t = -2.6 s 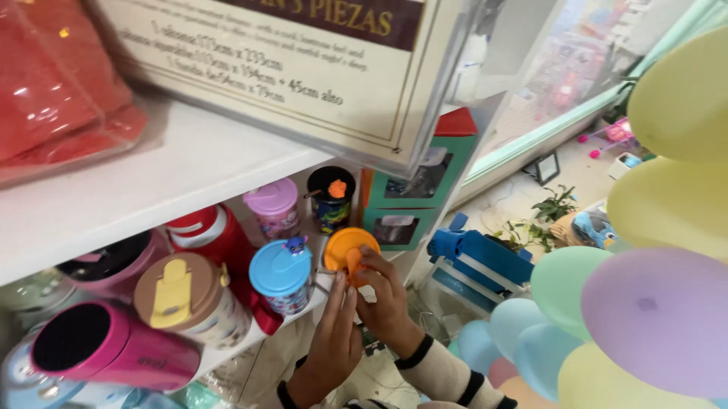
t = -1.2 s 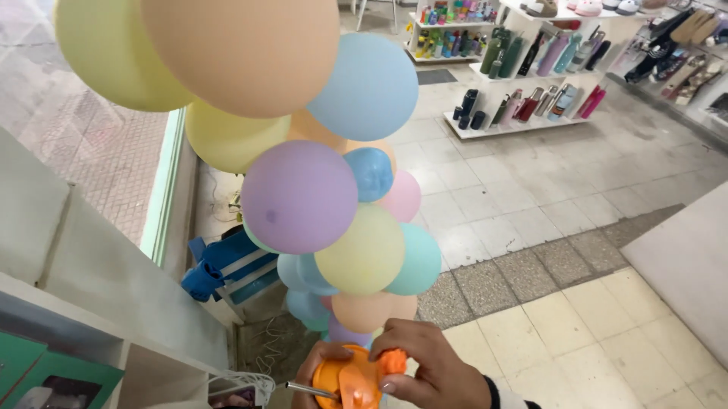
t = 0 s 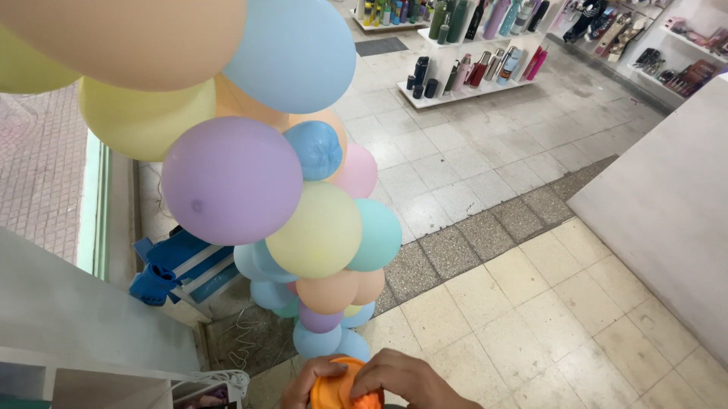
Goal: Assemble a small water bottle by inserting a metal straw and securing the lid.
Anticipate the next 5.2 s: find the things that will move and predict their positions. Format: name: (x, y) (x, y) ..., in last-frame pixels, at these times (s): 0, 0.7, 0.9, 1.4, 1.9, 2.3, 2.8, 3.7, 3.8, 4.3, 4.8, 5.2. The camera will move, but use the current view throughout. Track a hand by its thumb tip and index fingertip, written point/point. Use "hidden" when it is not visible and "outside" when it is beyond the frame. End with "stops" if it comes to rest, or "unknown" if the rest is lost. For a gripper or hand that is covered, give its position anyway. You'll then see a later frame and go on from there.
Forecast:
printed orange metal tumbler: (332, 392) (346, 347) (359, 349) (361, 325) (372, 330) (343, 325) (355, 340) (394, 373) (400, 373) (394, 369) outside (356, 350)
orange lid with figurine and metal straw: (345, 386) (359, 342) (371, 350) (374, 315) (388, 323) (355, 312) (365, 326) (408, 358) (418, 360) (410, 360) (410, 383) (362, 317)
left hand: (341, 389)/(340, 371) (380, 394)/(353, 321) (371, 401)/(368, 324) (388, 338)/(356, 280) (399, 359)/(372, 279) (370, 348)/(349, 289) (379, 358)/(360, 301) (417, 378)/(384, 320) (422, 388)/(391, 324) (420, 397)/(401, 329) outside/(407, 340) (395, 370)/(372, 316)
right hand: outside/(363, 398) (374, 386)/(370, 344) (383, 395)/(376, 352) (355, 357)/(371, 276) (378, 360)/(381, 286) (400, 333)/(364, 312) (390, 360)/(383, 327) (382, 397)/(394, 339) (392, 396)/(405, 347) (388, 394)/(402, 359) outside/(410, 379) (408, 381)/(433, 295)

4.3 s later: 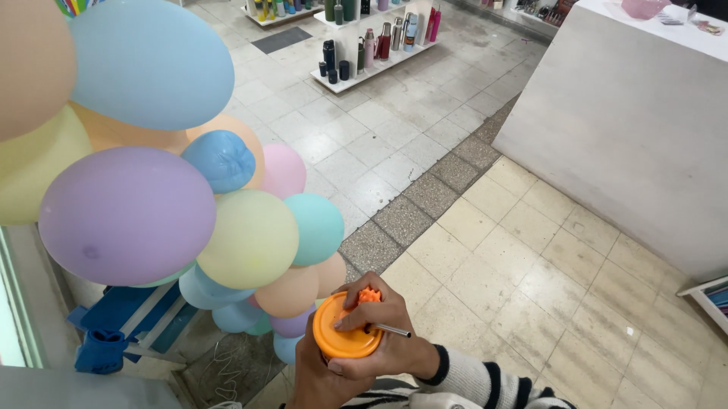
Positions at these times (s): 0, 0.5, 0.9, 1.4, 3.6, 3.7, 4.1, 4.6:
printed orange metal tumbler: (340, 341) (348, 388) (298, 337) (325, 333) hidden hidden (480, 367) outside
orange lid with figurine and metal straw: (347, 326) (346, 345) (295, 304) (330, 320) hidden (453, 313) (503, 358) outside
left hand: (373, 356)/(341, 303) (359, 396)/(348, 311) (342, 341)/(310, 301) (360, 338)/(315, 298) unknown
right hand: (335, 364)/(342, 329) (353, 380)/(348, 343) (344, 345)/(351, 262) (309, 341)/(325, 278) (441, 377)/(478, 309) (439, 362)/(491, 320) (469, 367)/(506, 358) outside

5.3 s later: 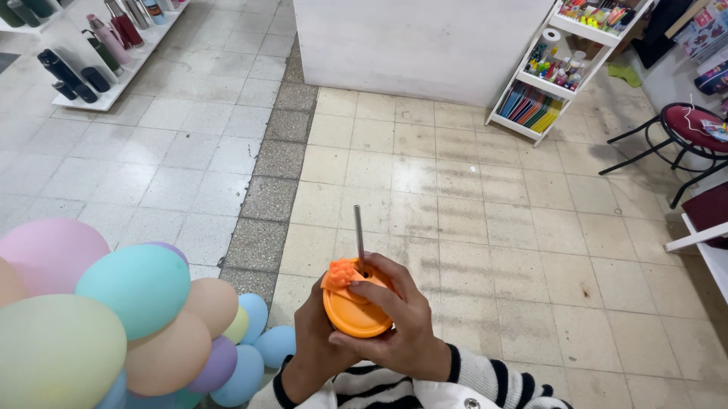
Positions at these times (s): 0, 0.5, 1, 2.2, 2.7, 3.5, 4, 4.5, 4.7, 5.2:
printed orange metal tumbler: (355, 323) (358, 333) (368, 315) (354, 352) (358, 379) (365, 357) (362, 337) (365, 330) (364, 330) (368, 369)
orange lid with figurine and metal straw: (359, 300) (378, 301) (416, 275) (379, 333) (385, 372) (392, 349) (389, 333) (393, 323) (396, 325) (395, 340)
left hand: (381, 325)/(344, 273) (387, 358)/(370, 289) (384, 346)/(353, 278) (375, 384)/(377, 310) outside/(395, 346) (389, 378)/(384, 311) (384, 363)/(384, 309) (389, 359)/(381, 298) (384, 362)/(383, 301) (375, 384)/(398, 315)
right hand: (333, 341)/(352, 283) (364, 342)/(372, 289) (432, 307)/(420, 258) (389, 375)/(355, 291) outside/(348, 319) (391, 367)/(358, 320) (375, 351)/(355, 306) (383, 341)/(367, 296) (387, 344)/(369, 300) (406, 371)/(368, 334)

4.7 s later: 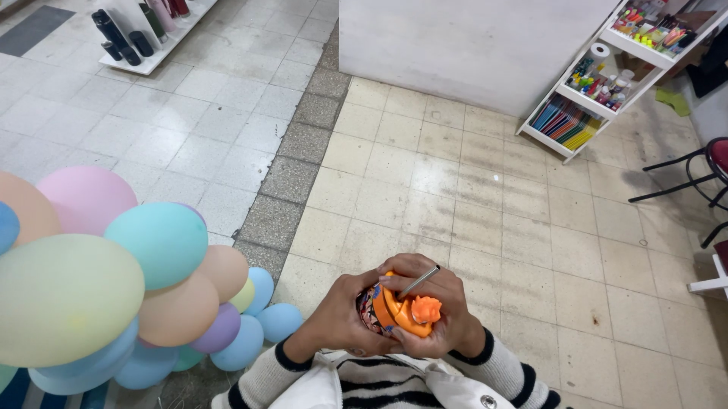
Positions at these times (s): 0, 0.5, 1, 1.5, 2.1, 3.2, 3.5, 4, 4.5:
printed orange metal tumbler: (377, 311) (376, 349) (364, 294) (353, 319) (348, 319) (351, 338) (355, 359) (334, 302) (340, 318)
orange lid with figurine and metal straw: (411, 309) (408, 322) (385, 277) (372, 303) (361, 293) (360, 326) (361, 348) (350, 293) (363, 311)
left hand: (393, 344)/(398, 287) (382, 363)/(411, 302) (397, 317)/(379, 255) (371, 354)/(378, 298) (367, 336)/(356, 272) (358, 370)/(368, 310) (338, 398)/(383, 329) (366, 308)/(333, 259) (366, 348)/(366, 289)
right hand: (399, 327)/(387, 280) (416, 354)/(383, 313) (364, 294)/(376, 249) (367, 342)/(350, 274) (372, 348)/(363, 250) (364, 374)/(355, 275) (396, 394)/(333, 277) (329, 331)/(342, 249) (357, 343)/(331, 280)

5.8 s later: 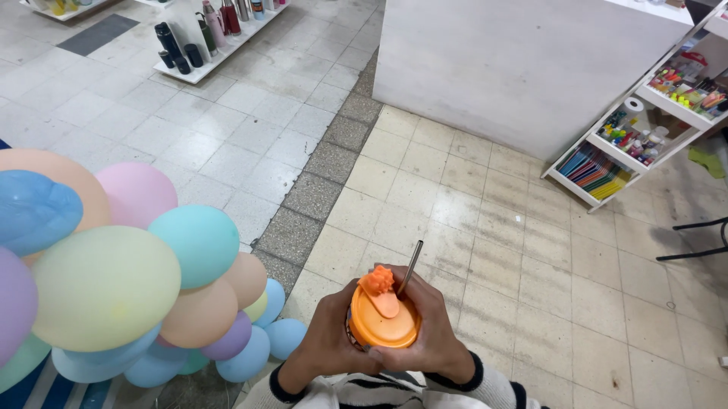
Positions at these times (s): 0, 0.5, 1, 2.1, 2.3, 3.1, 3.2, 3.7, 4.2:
printed orange metal tumbler: (363, 328) (365, 356) (358, 310) (352, 358) (347, 354) (334, 347) (333, 329) (325, 335) (337, 359)
orange lid with figurine and metal straw: (384, 314) (386, 338) (377, 297) (371, 336) (361, 328) (350, 322) (345, 301) (334, 297) (340, 316)
left hand: (384, 355)/(384, 288) (371, 395)/(401, 329) (389, 318)/(362, 268) (370, 396)/(380, 334) (372, 383)/(373, 314) (348, 384)/(368, 311) (357, 359)/(360, 295) (338, 346)/(348, 297) (328, 368)/(366, 311)
right hand: (376, 346)/(378, 272) (399, 391)/(363, 306) (352, 330)/(391, 255) (382, 385)/(346, 281) (371, 377)/(341, 274) (365, 373)/(330, 295) (348, 349)/(337, 283) (334, 336)/(321, 277) (367, 358)/(323, 322)

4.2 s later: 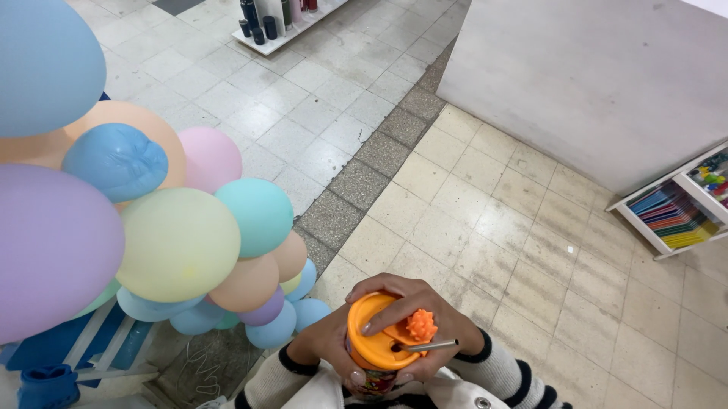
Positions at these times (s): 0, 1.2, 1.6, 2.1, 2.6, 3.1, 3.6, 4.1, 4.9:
printed orange metal tumbler: (371, 369) (362, 332) (352, 319) (349, 310) (355, 332) (356, 292) (358, 333) (356, 299) (342, 349)
orange lid with figurine and metal straw: (386, 331) (381, 329) (367, 310) (365, 301) (383, 322) (376, 280) (381, 326) (370, 289) (356, 345)
left hand: (362, 378)/(407, 327) (380, 364)/(391, 303) (378, 344)/(369, 280) (385, 321)/(365, 267) (375, 370)/(386, 299) (393, 309)/(363, 257) (375, 370)/(390, 306) (387, 318)/(370, 258) (366, 377)/(368, 307)
right hand: (406, 382)/(368, 333) (373, 371)/(350, 290) (360, 361)/(362, 264) (340, 325)/(362, 262) (367, 352)/(367, 286) (359, 296)/(373, 248) (372, 353)/(361, 291) (356, 306)/(359, 254) (342, 368)/(337, 309)

